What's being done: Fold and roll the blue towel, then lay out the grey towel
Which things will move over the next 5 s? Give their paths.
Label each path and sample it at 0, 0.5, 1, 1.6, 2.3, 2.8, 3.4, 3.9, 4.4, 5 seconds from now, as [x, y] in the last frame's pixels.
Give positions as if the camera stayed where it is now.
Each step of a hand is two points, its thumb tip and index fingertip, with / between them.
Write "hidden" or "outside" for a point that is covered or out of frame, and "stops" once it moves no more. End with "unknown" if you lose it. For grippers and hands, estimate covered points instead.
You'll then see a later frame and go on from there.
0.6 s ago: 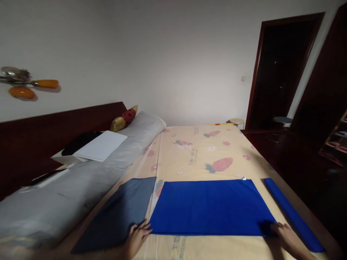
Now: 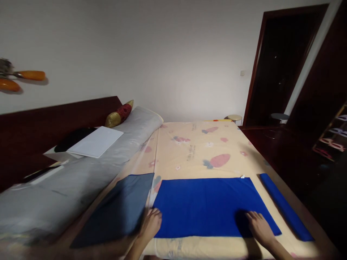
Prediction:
left hand: [159, 217]/[163, 219] [207, 219]/[209, 204] [206, 214]/[208, 201] [208, 213]/[208, 201] [170, 217]/[166, 208] [169, 217]/[166, 207] [170, 217]/[167, 208] [184, 210]/[185, 197] [193, 191]/[194, 183] [173, 186]/[170, 180]
right hand: [251, 221]/[244, 214] [211, 215]/[210, 204] [209, 213]/[207, 203] [230, 210]/[232, 200] [255, 218]/[256, 205] [255, 218]/[256, 205] [255, 218]/[257, 205] [241, 213]/[241, 201] [224, 190]/[223, 183] [243, 186]/[244, 179]

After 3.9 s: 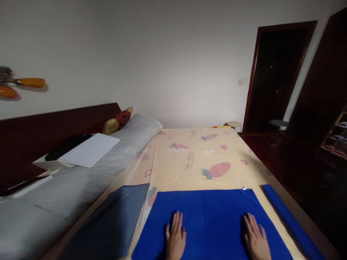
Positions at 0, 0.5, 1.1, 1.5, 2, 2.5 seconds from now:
left hand: [181, 228]/[182, 213] [192, 205]/[192, 195] [170, 199]/[167, 192] [210, 203]/[210, 192] [210, 202]/[209, 192] [169, 202]/[165, 194]
right hand: [245, 232]/[244, 216] [225, 204]/[224, 195] [246, 199]/[247, 191] [208, 203]/[207, 194] [209, 203]/[207, 194] [249, 204]/[250, 194]

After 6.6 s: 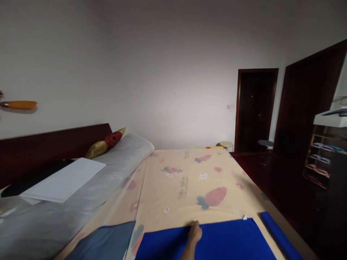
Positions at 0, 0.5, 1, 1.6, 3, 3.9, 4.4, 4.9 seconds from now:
blue towel: [203, 244] [227, 229] [199, 237] [203, 255] outside outside stops
left hand: [204, 226]/[200, 222] [206, 227]/[204, 221] [182, 203]/[182, 208] [150, 216]/[149, 211] unknown

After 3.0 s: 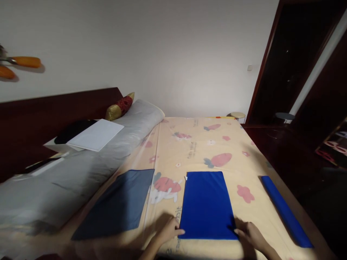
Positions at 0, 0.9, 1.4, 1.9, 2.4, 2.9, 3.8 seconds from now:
right hand: [235, 226]/[238, 232] [222, 220]/[226, 207] [217, 218]/[219, 206] [207, 210]/[206, 199] [209, 206]/[209, 197] [211, 182]/[211, 174] [210, 214]/[209, 202]

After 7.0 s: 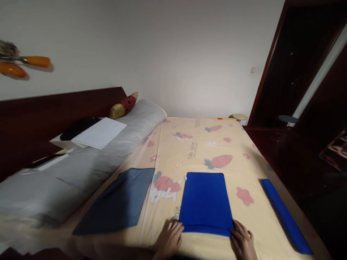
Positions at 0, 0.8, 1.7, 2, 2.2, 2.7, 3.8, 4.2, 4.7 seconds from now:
left hand: [178, 235]/[185, 230] [178, 233]/[183, 228] [175, 235]/[182, 230] [180, 234]/[189, 224] [191, 239]/[200, 231] [184, 244]/[194, 235] [196, 231]/[198, 224] [195, 230]/[201, 222] [182, 226]/[191, 215]
right hand: [232, 237]/[229, 228] [235, 240]/[229, 231] [237, 236]/[233, 229] [230, 239]/[226, 229] [221, 242]/[216, 235] [229, 240]/[225, 233] [218, 231]/[219, 229] [216, 230]/[213, 223] [226, 232]/[224, 219]

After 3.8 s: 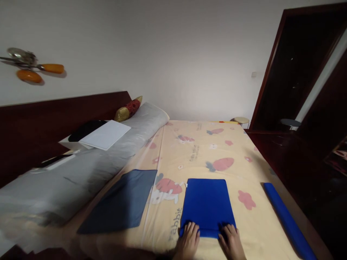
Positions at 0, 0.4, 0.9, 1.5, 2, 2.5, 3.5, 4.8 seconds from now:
left hand: [197, 235]/[199, 227] [196, 233]/[202, 225] [183, 229]/[192, 217] [187, 226]/[190, 215] [184, 241]/[191, 229] [183, 222]/[187, 218] [197, 226]/[201, 216] [182, 225]/[187, 215]
right hand: [220, 235]/[220, 232] [217, 233]/[214, 226] [228, 236]/[225, 222] [229, 232]/[228, 219] [232, 244]/[227, 231] [230, 222]/[228, 219] [211, 229]/[208, 218] [229, 229]/[226, 218]

